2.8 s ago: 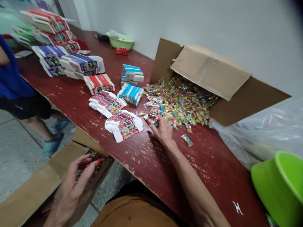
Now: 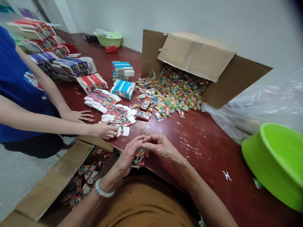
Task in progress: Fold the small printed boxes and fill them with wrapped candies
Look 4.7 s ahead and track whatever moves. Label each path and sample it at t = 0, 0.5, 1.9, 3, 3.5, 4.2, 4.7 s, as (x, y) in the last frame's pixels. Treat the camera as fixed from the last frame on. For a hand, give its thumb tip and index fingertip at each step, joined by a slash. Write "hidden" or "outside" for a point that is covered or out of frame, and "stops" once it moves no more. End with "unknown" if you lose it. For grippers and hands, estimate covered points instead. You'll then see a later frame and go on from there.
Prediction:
small red printed box: hidden (102, 132) (112, 127) (135, 154) (144, 144) (141, 155) (137, 154)
left hand: (143, 139)/(147, 137) (137, 135)/(147, 139) (109, 132)/(105, 122) (141, 160)/(144, 161) (146, 148)/(140, 138) (141, 143)/(137, 139) (135, 136)/(144, 148)
right hand: (141, 144)/(141, 146) (139, 142)/(136, 145) (161, 125)/(160, 123) (140, 133)/(137, 132) (145, 138)/(144, 136) (142, 141)/(143, 138) (138, 140)/(140, 143)

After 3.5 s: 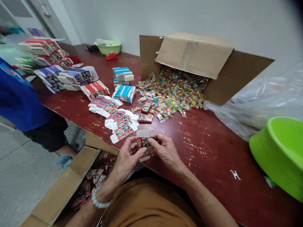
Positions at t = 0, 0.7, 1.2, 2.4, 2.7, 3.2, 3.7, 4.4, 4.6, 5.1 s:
small red printed box: (145, 146) (142, 157) (139, 156) (108, 198) (111, 187) (134, 157) (137, 159) (138, 162) (137, 162) (140, 164)
wrapped colorful candy: hidden hidden hidden hidden hidden (172, 127) (169, 132) (166, 135) (164, 138) (146, 152)
left hand: (148, 149)/(143, 140) (143, 145)/(139, 141) (137, 139)/(146, 150) (122, 206)/(124, 190) (120, 190)/(126, 179) (142, 154)/(139, 146) (148, 155)/(144, 149) (148, 157)/(145, 151) (148, 159)/(145, 151) (150, 163)/(148, 151)
right hand: (146, 140)/(145, 138) (144, 143)/(145, 140) (140, 143)/(142, 145) unknown

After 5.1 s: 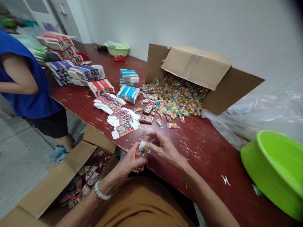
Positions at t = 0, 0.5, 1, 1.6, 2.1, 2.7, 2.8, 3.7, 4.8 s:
small red printed box: (141, 158) (138, 159) (138, 161) (135, 162) (133, 161) (132, 162) (129, 162) hidden hidden
small red printed box: (125, 130) (125, 130) (125, 130) (125, 130) (125, 130) (125, 130) (125, 130) (124, 135) (122, 158)
left hand: (148, 160)/(147, 149) (142, 146)/(146, 142) (140, 149)/(144, 142) (137, 142)/(145, 142) (133, 140)/(146, 142) (136, 142)/(145, 143) (135, 144)/(143, 142) (117, 142)/(114, 139) (134, 160)/(134, 158)
right hand: (147, 146)/(145, 138) (145, 148)/(143, 143) (144, 150)/(143, 146) (139, 150)/(139, 152) (136, 150)/(139, 154) (136, 152)/(135, 155) (135, 154)/(132, 155) (139, 139)/(138, 134) (129, 152)/(128, 142)

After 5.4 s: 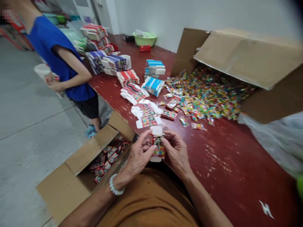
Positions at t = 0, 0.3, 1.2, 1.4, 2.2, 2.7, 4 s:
small red printed box: (157, 145) (154, 159) (155, 150) (154, 151) (156, 157) (157, 159) (160, 166)
left hand: (159, 146)/(154, 132) (158, 145)/(157, 144) (153, 135)/(164, 141) (154, 136)/(164, 140) (156, 139)/(165, 147) (160, 144)/(165, 154) (162, 149)/(166, 147)
right hand: (164, 139)/(165, 134) (160, 143)/(162, 142) (158, 139)/(160, 140) (158, 139)/(160, 141) (163, 146)/(162, 150) (163, 147)/(160, 148) (163, 152)/(163, 154)

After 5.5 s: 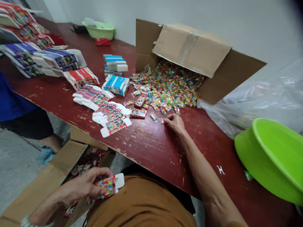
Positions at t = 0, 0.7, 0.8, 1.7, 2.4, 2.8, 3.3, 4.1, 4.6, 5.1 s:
small red printed box: (107, 187) (125, 168) (124, 166) (122, 168) (126, 169) (128, 171) (124, 174) hidden hidden hidden
small red printed box: (138, 113) (138, 113) (138, 113) (138, 113) (138, 113) (138, 113) (138, 113) (127, 141) (125, 155) (129, 156)
wrapped colorful candy: (165, 120) (124, 167) hidden hidden hidden hidden hidden hidden hidden hidden
wrapped colorful candy: (154, 117) (154, 117) (154, 117) (154, 117) (154, 117) (154, 117) (154, 117) (154, 117) (152, 120) (129, 148)
left hand: (109, 191)/(112, 181) (133, 166)/(134, 151) (128, 152)/(132, 146) (123, 147)/(131, 143) (126, 151)/(134, 144) (124, 145)/(141, 144) (130, 152)/(136, 144) (130, 136)/(130, 129) (132, 153)/(128, 148) (135, 162)/(135, 152)
right hand: (165, 119)/(167, 120) (130, 155)/(127, 159) (135, 146)/(133, 144) (127, 161)/(129, 148) (132, 153)/(133, 150) (128, 160)/(130, 161) (125, 168)/(124, 164) (128, 147)/(128, 136) (150, 123)/(153, 123) (134, 144)/(129, 145)

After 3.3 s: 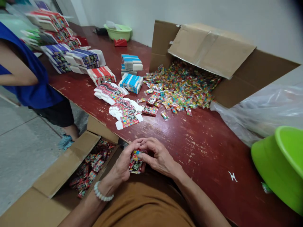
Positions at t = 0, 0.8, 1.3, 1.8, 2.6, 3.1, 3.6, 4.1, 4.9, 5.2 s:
small red printed box: (150, 111) (139, 133) (134, 146) (139, 148) (136, 146) (139, 151) (137, 150) (131, 153) hidden hidden
small red printed box: (129, 120) (129, 120) (129, 120) (129, 120) (129, 120) (129, 120) (129, 120) (129, 120) (129, 125) (139, 141)
wrapped colorful candy: (165, 116) (165, 116) (162, 117) (142, 139) hidden hidden hidden hidden hidden hidden
left hand: (143, 143)/(147, 137) (144, 128)/(143, 122) (144, 144)/(140, 140) (145, 153)/(146, 145) (133, 131)/(143, 137) (140, 135)/(145, 137) (134, 130)/(147, 133) (132, 138)/(138, 137) (126, 130)/(118, 135) (134, 145)/(144, 144)
right hand: (138, 156)/(137, 153) (140, 139)/(140, 129) (160, 119)/(163, 120) (147, 136)/(143, 136) (146, 133)/(143, 130) (144, 138)/(142, 138) (140, 137)/(138, 138) (135, 149)/(132, 146) (147, 127)/(147, 123) unknown

